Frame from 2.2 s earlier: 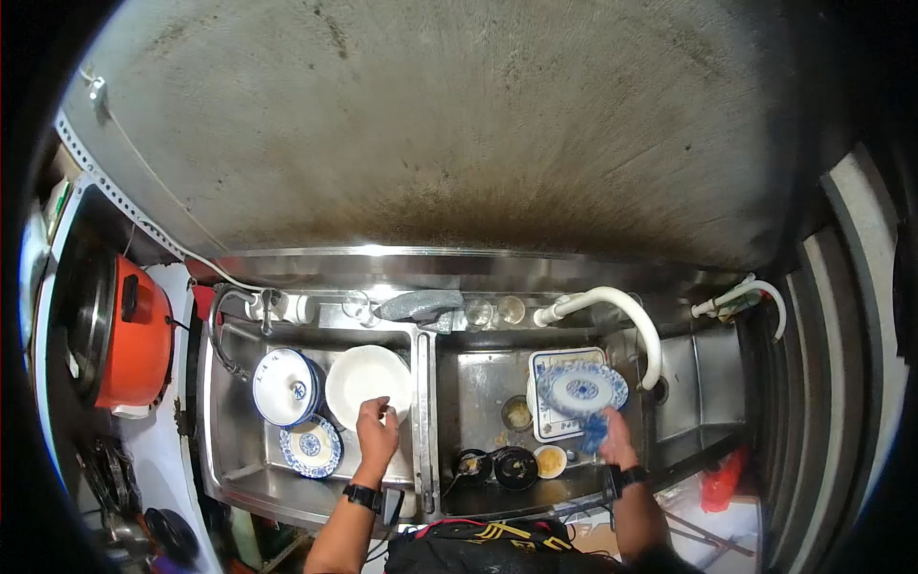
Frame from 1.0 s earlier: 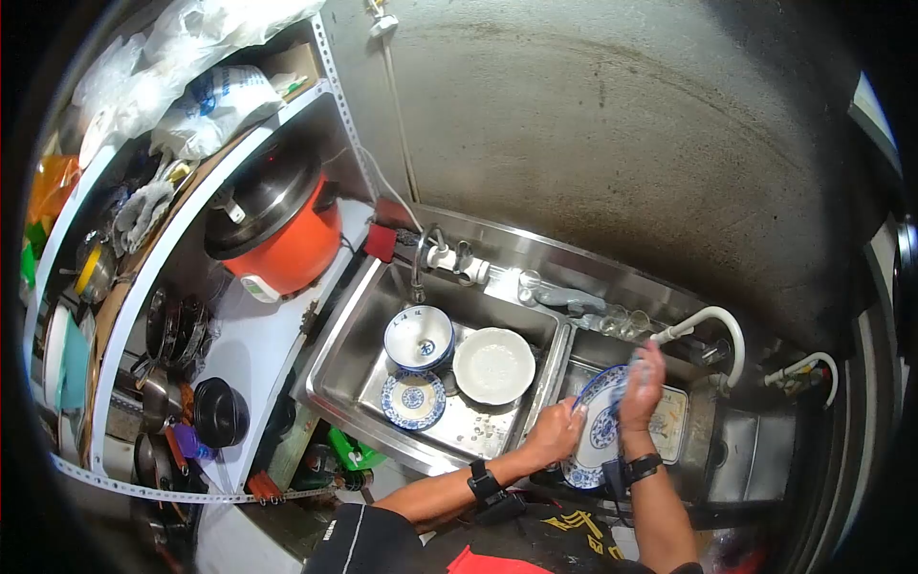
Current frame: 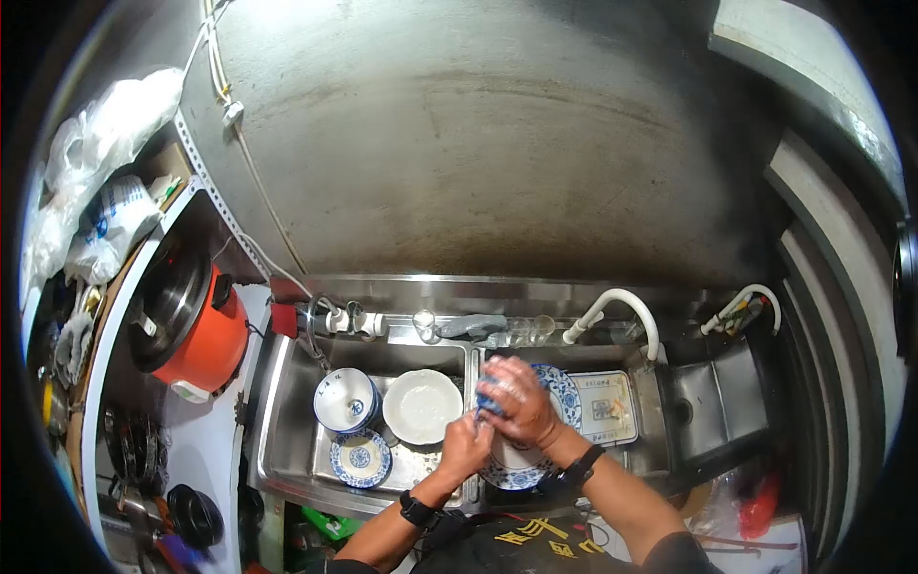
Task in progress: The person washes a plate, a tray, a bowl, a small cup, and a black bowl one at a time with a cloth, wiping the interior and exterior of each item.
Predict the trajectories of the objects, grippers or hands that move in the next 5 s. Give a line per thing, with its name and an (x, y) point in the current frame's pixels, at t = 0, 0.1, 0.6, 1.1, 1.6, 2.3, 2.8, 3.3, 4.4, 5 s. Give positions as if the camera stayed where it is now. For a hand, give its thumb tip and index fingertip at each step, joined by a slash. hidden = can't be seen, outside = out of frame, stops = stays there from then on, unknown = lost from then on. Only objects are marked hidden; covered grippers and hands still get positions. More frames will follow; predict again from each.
round blue-and-white patterned plate: (528, 428) (518, 426) (535, 390) (530, 418) (540, 407) (524, 388) (506, 425) (388, 453) (366, 452) (369, 448)
blue dishcloth: (491, 393) (540, 372) (594, 407) (517, 422) (581, 370) (533, 412) (518, 402) (589, 442) (595, 460) (597, 456)
left hand: (491, 421)/(489, 420) (484, 418)/(484, 419) (505, 436)/(480, 394) (526, 434)/(522, 424) (518, 431)/(505, 413) (494, 397)/(487, 387) (494, 436)/(487, 415) (395, 473)/(394, 468) (393, 468)/(377, 447) (403, 458)/(385, 445)
right hand: (487, 411)/(486, 386) (526, 377)/(540, 351) (584, 393)/(579, 387) (506, 431)/(512, 402) (576, 365)/(588, 351) (513, 427)/(517, 399) (500, 408)/(500, 383) (597, 412)/(589, 420) (598, 446)/(591, 445) (592, 466)/(600, 442)

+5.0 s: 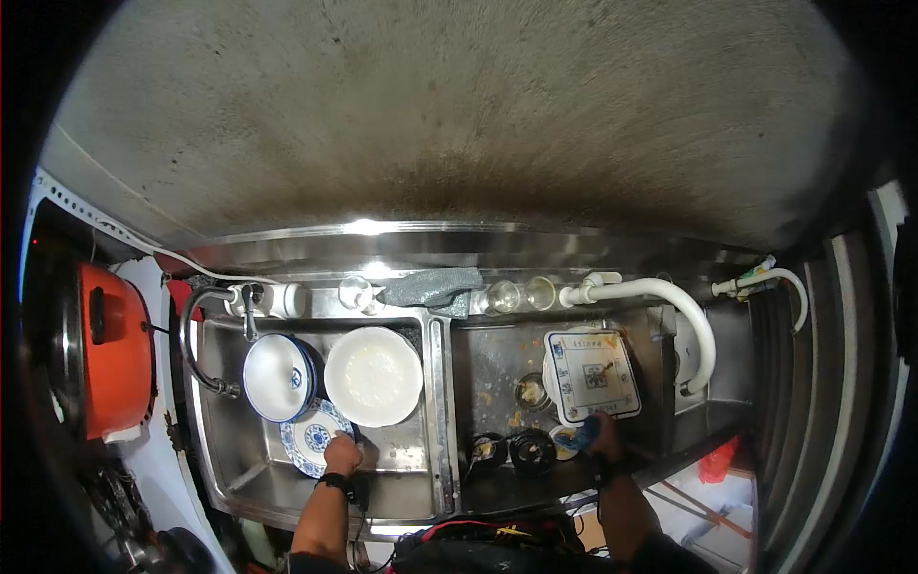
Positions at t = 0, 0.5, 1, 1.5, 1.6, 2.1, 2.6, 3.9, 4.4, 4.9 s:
square blue-and-white tray: (592, 375) (569, 441) (499, 450) (502, 482) (501, 477) (475, 438) (491, 481) (495, 509) (530, 503) (511, 522)
blue dishcloth: (582, 433) (613, 507) (545, 512) (478, 423) (440, 490) (516, 507) (461, 502) (549, 426) outside (582, 446)
left hand: (359, 446)/(334, 430) (458, 456)/(468, 448) (465, 506)/(471, 472) (452, 530)/(461, 494) (452, 530)/(459, 492) (415, 495)/(417, 471) (450, 517)/(455, 496) (445, 558)/(442, 544) (463, 540)/(472, 532) (459, 561)/(462, 562)
right hand: (576, 444)/(586, 416) (620, 477)/(610, 465) (557, 497)/(548, 477) (462, 440)/(495, 411) (439, 505)/(442, 475) (519, 523)/(508, 523) (474, 506)/(457, 489) (564, 409)/(567, 375) (489, 568)/outside (596, 432)/(611, 410)

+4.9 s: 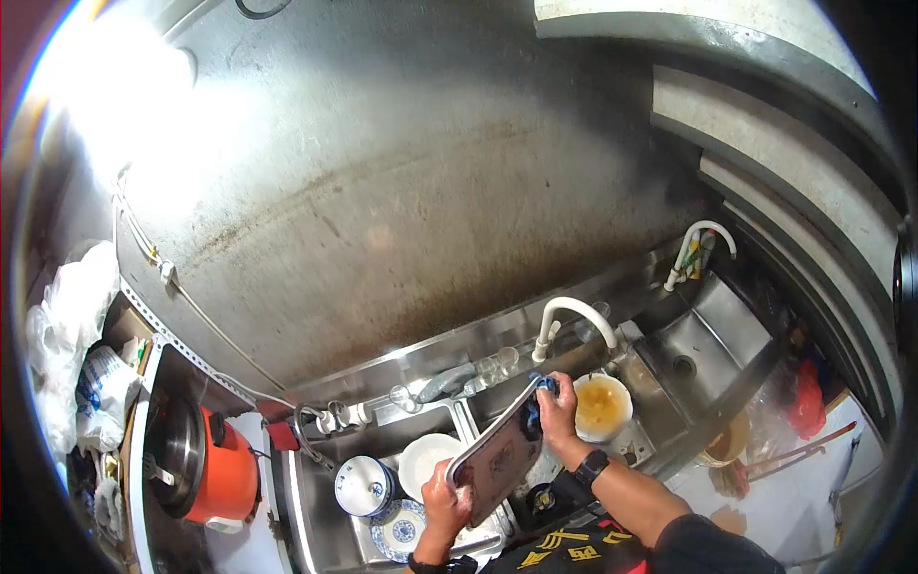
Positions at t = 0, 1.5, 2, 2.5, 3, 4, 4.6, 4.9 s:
square blue-and-white tray: (499, 456) (492, 429) (505, 421) (509, 453) (508, 450) (490, 450) (493, 464) (498, 453)
blue dishcloth: (538, 406) (553, 454) (551, 407) (465, 449) (454, 443) (529, 405) (517, 415) (523, 410)
left hand: (462, 476)/(454, 460) (450, 467)/(418, 451) (491, 478)/(486, 465) (496, 480)/(487, 468) (496, 482)/(487, 472) (479, 492)/(467, 480) (474, 484)/(469, 474) (470, 483)/(463, 474)
right hand: (537, 391)/(544, 377) (548, 439)/(536, 426) (558, 391)/(547, 384) (468, 446)/(460, 427) (452, 451)/(452, 430) (529, 379)/(529, 378) (514, 390)/(519, 380) (524, 381)/(532, 376)

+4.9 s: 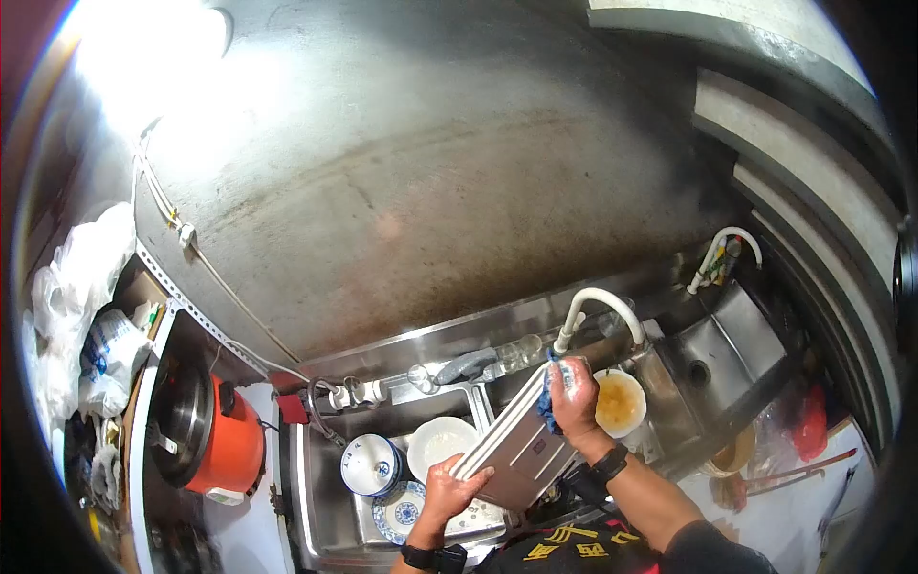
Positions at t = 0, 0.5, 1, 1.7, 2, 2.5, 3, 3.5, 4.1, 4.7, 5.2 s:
square blue-and-white tray: (519, 442) (516, 449) (533, 427) (462, 443) (416, 453) (359, 464) (355, 463) (364, 464) stops
white scalloped bowl: (618, 403) (618, 403) (618, 403) (618, 403) (618, 403) (618, 403) (618, 403) (618, 403) (618, 403) (610, 403) (623, 424)
blue dishcloth: (549, 399) (558, 392) (477, 436) (547, 439) (586, 447) (598, 454) (597, 456) (620, 447) (638, 444) (634, 437) (645, 447)
left hand: (489, 470)/(481, 461) (496, 473)/(491, 464) (507, 474)/(499, 463) (430, 465)/(423, 457) (404, 497)/(396, 487) (374, 488)/(375, 486) (371, 486)/(370, 486) (378, 490)/(377, 489) (438, 491)/(432, 486) (525, 481)/(518, 476) (566, 455)/(558, 453)
right hand: (554, 369)/(561, 365) (556, 363)/(559, 362) (482, 455)/(483, 442) (539, 420)/(544, 413) (583, 422)/(582, 421) (604, 428)/(598, 428) (605, 430)/(600, 431) (623, 417)/(619, 426) (632, 429)/(632, 435) (628, 422)/(625, 431) (641, 426)/(631, 427)

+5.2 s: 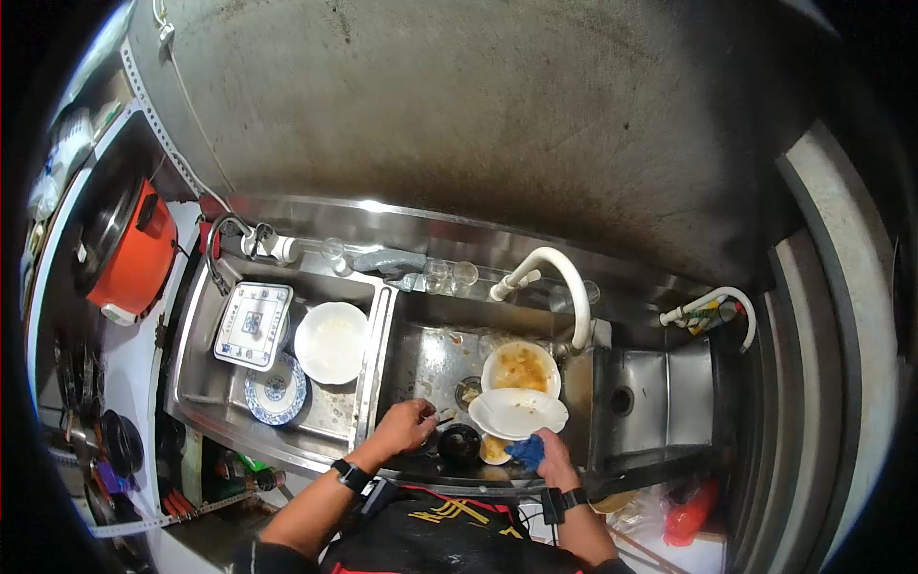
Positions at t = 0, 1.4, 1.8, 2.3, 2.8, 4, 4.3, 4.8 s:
white scalloped bowl: (518, 413) (432, 389) (415, 374) (414, 374) (403, 366) (398, 357) (435, 379) (415, 346)
blue dishcloth: (526, 451) (434, 357) (459, 361) (459, 357) (451, 352) (433, 366) (368, 367) (504, 383)
left hand: (436, 419)/(431, 410) (394, 380)/(389, 361) (360, 355)/(364, 341) (357, 359)/(366, 343) (349, 353)/(355, 337) (335, 350)/(345, 338) (367, 369)/(379, 366) (341, 350)/(357, 342)
right hand: (534, 428)/(525, 421) (445, 348)/(470, 322) (451, 370)/(459, 349) (452, 365)/(466, 338) (443, 366)/(442, 345) (431, 379)/(433, 360) (359, 381)/(364, 355) (505, 379)/(507, 363)

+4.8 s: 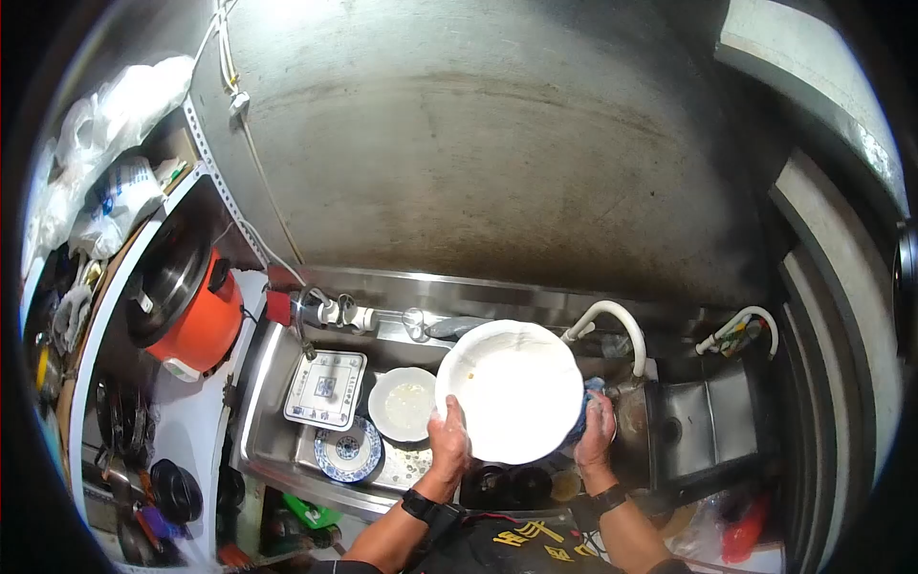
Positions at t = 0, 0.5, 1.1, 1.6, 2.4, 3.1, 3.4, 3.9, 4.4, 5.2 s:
white scalloped bowl: (509, 392) (533, 402) (512, 435) (493, 394) (518, 407) (413, 395) (412, 393) (411, 398) stops
white scalloped bowl: (590, 422) (590, 422) (590, 422) (590, 422) (590, 422) (590, 422) (590, 422) (579, 418) (590, 433) (536, 420)
blue dishcloth: (588, 409) (568, 436) (516, 382) (562, 378) (537, 395) (585, 476) (584, 471) (588, 473) (609, 472) (498, 418)
left hand: (451, 399)/(461, 392) (534, 457)/(536, 441) (506, 417)/(504, 423) (427, 380)/(445, 383) (497, 398)/(500, 416) (427, 416)/(423, 409) (429, 413)/(430, 409) (432, 429)/(432, 423) (434, 413)/(431, 405) (486, 408)/(487, 414)
right hand: (589, 405)/(588, 394) (569, 407)/(574, 395) (518, 392)/(525, 382) (564, 387)/(566, 370) (530, 409)/(546, 379) (603, 452)/(593, 462) (579, 455)/(580, 465) (589, 454)/(581, 458) (610, 453)/(607, 455) (507, 439)/(508, 412)

